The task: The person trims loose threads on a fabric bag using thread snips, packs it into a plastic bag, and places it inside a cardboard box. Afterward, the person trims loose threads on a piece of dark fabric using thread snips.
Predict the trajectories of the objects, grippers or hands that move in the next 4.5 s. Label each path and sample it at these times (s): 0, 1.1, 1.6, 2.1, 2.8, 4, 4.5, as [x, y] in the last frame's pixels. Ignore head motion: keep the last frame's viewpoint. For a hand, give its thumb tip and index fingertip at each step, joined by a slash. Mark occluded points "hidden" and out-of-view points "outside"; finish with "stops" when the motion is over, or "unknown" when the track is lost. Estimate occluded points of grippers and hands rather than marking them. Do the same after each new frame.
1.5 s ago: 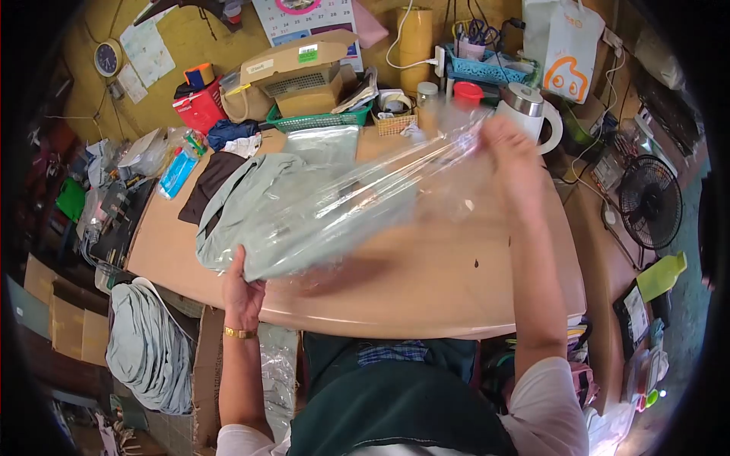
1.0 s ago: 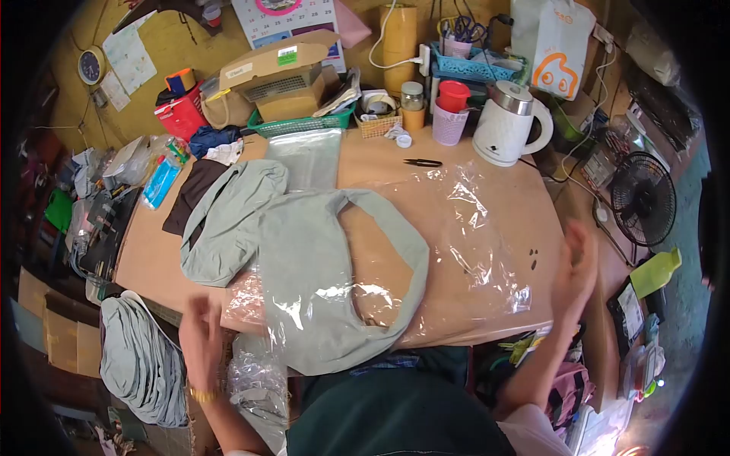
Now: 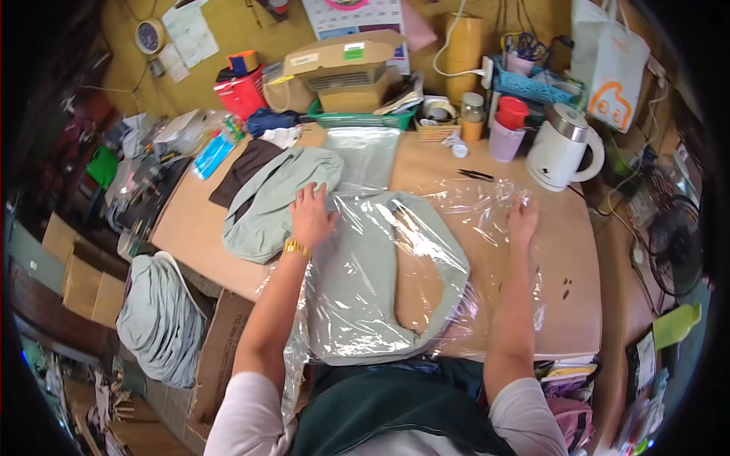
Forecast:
pale green fabric shoulder bag: [356, 277] [367, 282] [383, 284] [326, 192] [305, 249] [295, 277] [279, 285]
clear plastic bag: [416, 271] [431, 277] [455, 269] [358, 141] [358, 273] [345, 269] [307, 271]
left hand: [333, 210]/[325, 189] [367, 219]/[345, 195] [361, 215]/[341, 189] [345, 255]/[350, 236] [446, 261]/[459, 233] [310, 232]/[310, 219] [226, 125]/[249, 127]
right hand: [508, 200]/[511, 203] [530, 258]/[544, 253] [592, 165]/[585, 151] outside [463, 250]/[463, 256] [512, 246]/[519, 243] [526, 202]/[526, 209]

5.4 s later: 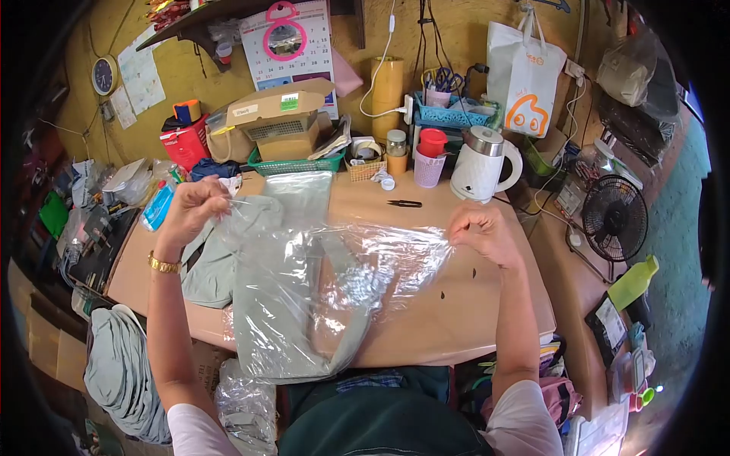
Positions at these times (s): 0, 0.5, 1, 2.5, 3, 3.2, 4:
pale green fabric shoulder bag: [279, 306] [280, 310] [262, 310] [262, 296] [263, 293] [264, 294] [273, 307]
clear plastic bag: [331, 285] [333, 287] [311, 285] [321, 318] [321, 331] [317, 345] [334, 336]
left hand: [230, 200]/[222, 211] [222, 182]/[216, 193] [185, 163]/[198, 182] [367, 258]/[357, 185] [349, 292]/[364, 292] [364, 290]/[373, 286] [348, 280]/[351, 273]
right hand: [453, 232]/[457, 234] [489, 255]/[488, 245] [451, 257]/[457, 253] [365, 242]/[365, 222] [387, 230]/[392, 229] [382, 242]/[382, 230] [370, 238]/[369, 261]

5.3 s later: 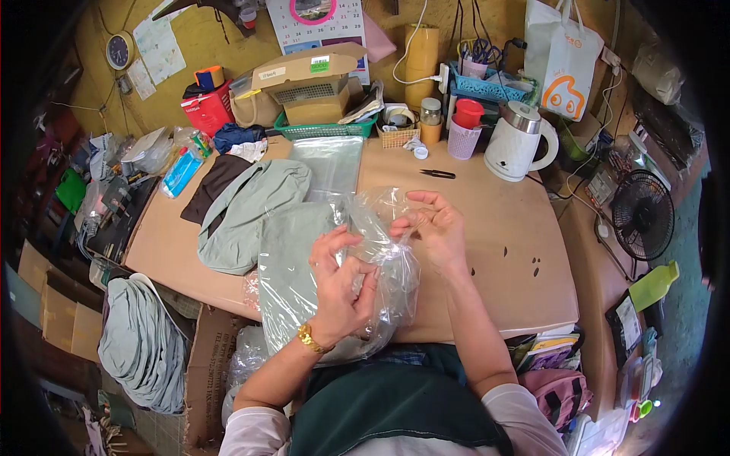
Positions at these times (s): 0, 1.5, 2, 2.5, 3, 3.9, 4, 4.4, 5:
pale green fabric shoulder bag: [297, 277] [293, 277] [295, 279] [296, 279] [295, 281] [364, 278] [407, 242] [468, 250] [450, 249]
clear plastic bag: [359, 274] [322, 275] [322, 276] [326, 277] [327, 278] [410, 217] [436, 165] [411, 259] [388, 255]
left hand: [373, 272]/[370, 273] [391, 272]/[392, 265] [382, 262]/[378, 257] [388, 279]/[388, 270] [396, 280]/[393, 261] [427, 82]/[434, 66] [363, 7]/outside [311, 268]/[309, 256] [267, 253]/[270, 262]
right hand: [406, 211]/[407, 195] [401, 261]/[393, 258] [394, 272]/[404, 269] [396, 270]/[394, 261] [408, 270]/[405, 277] [430, 247]/[422, 238] [435, 252]/[427, 238] [506, 232]/[511, 210] [438, 200]/[444, 202]

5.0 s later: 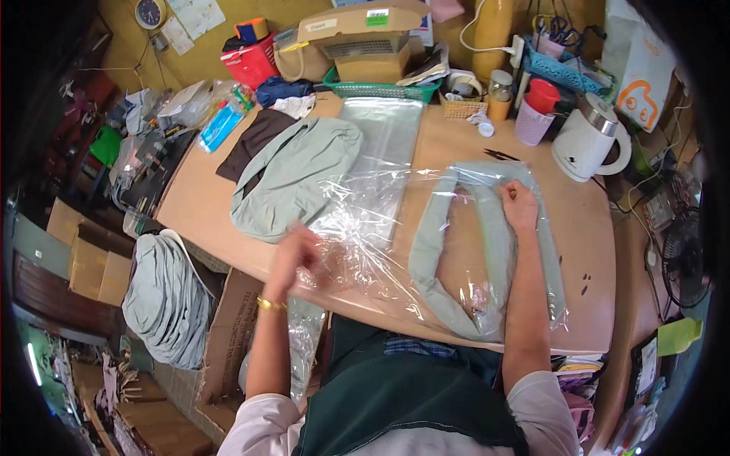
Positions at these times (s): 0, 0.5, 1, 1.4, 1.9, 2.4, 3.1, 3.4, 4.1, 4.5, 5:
pale green fabric shoulder bag: [508, 251] [507, 254] [507, 259] [504, 254] [489, 250] [312, 337] [219, 402] [257, 398] [287, 357] [261, 348] [261, 348]
clear plastic bag: [439, 245] [440, 249] [457, 262] [453, 245] [422, 253] [293, 274] [227, 369] [267, 370] [299, 350] [264, 344] [264, 344]
pale green fabric shoulder bag: [294, 177] [294, 177] [294, 177] [294, 177] [294, 177] [294, 177] [294, 177] [294, 177] [294, 177] [296, 175] [443, 250]
dark brown fabric: [251, 142] [251, 142] [251, 142] [251, 142] [251, 142] [251, 142] [251, 142] [251, 142] [251, 142] [250, 146] [317, 232]
black thread snips: [501, 155] [501, 155] [501, 155] [501, 155] [501, 155] [501, 155] [501, 155] [501, 155] [501, 155] [501, 155] [532, 209]
left hand: [304, 227]/[306, 237] [339, 278]/[339, 267] [448, 245]/[443, 207] [401, 226]/[387, 200] [336, 237]/[309, 208] [294, 253]/[303, 241] [242, 415]/[232, 405] [274, 410]/[259, 411] [302, 353]/[295, 344] [281, 234]/[271, 217] [395, 289]/[399, 275]
right hand: [500, 188]/[506, 191] [501, 188]/[507, 191] [480, 197]/[482, 178] [467, 204]/[473, 180] [456, 206]/[462, 178] [311, 147]/[316, 125] [248, 322]/[241, 316] [295, 326]/[289, 317] [381, 268]/[380, 261] [491, 175]/[499, 158] [514, 218]/[520, 199]

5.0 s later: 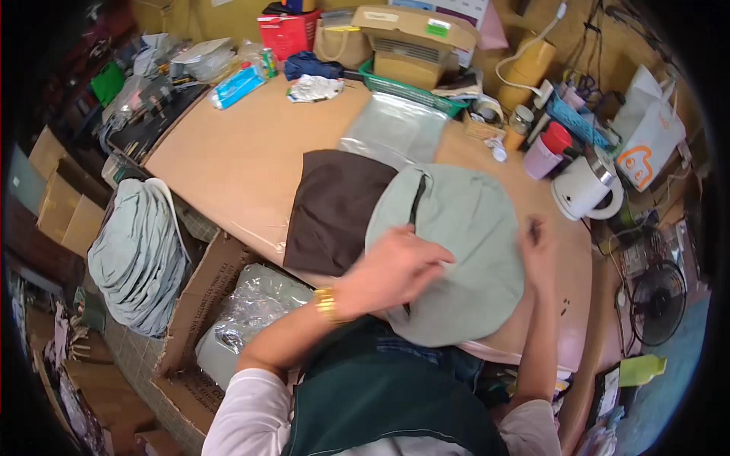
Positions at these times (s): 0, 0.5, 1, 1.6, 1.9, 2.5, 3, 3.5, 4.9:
pale green fabric shoulder bag: [456, 251] [492, 275] [507, 258] [492, 285] [496, 282] [532, 306] [524, 298] [523, 300] [531, 303]
dark brown fabric: [333, 211] [386, 246] [414, 223] [398, 242] [380, 249] [434, 283] [420, 295] [426, 295] [437, 304]
black thread snips: [534, 231] [500, 291] [534, 273] [568, 276] [535, 257] [477, 226] [428, 229] [446, 230] [438, 226]
right hand: [522, 234]/[529, 219] [487, 290]/[494, 277] [509, 280]/[515, 270] [538, 269]/[535, 260] [433, 229]/[435, 220] [462, 235]/[466, 231] [418, 237]/[429, 232] [430, 236]/[446, 236] [457, 244]/[469, 220]

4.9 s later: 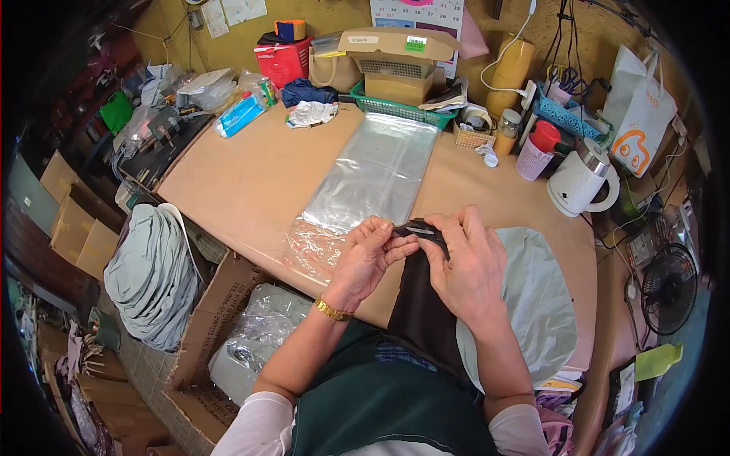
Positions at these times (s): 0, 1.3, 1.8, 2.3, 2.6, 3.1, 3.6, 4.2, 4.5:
dark brown fabric: [424, 306] [431, 286] [430, 284] [430, 292] [430, 292] [427, 298] [431, 290] stops
black thread snips: [415, 230] [466, 220] [453, 201] [458, 213] [460, 204] [432, 218] [465, 217] [472, 218] [474, 220]
left hand: [385, 221]/[389, 230] [386, 212]/[392, 222] [380, 194]/[380, 197] [412, 210]/[416, 222] [397, 203]/[409, 219] [405, 208]/[414, 222] [390, 206]/[388, 193] [415, 225]/[411, 232] [420, 228]/[418, 238]
right hand: [429, 244]/[435, 220] [448, 219]/[454, 224] [433, 202]/[437, 211] [437, 209]/[439, 222] [445, 206]/[454, 198] [438, 229]/[442, 215] [440, 214]/[447, 224] [446, 214]/[455, 225] [447, 215]/[457, 227]

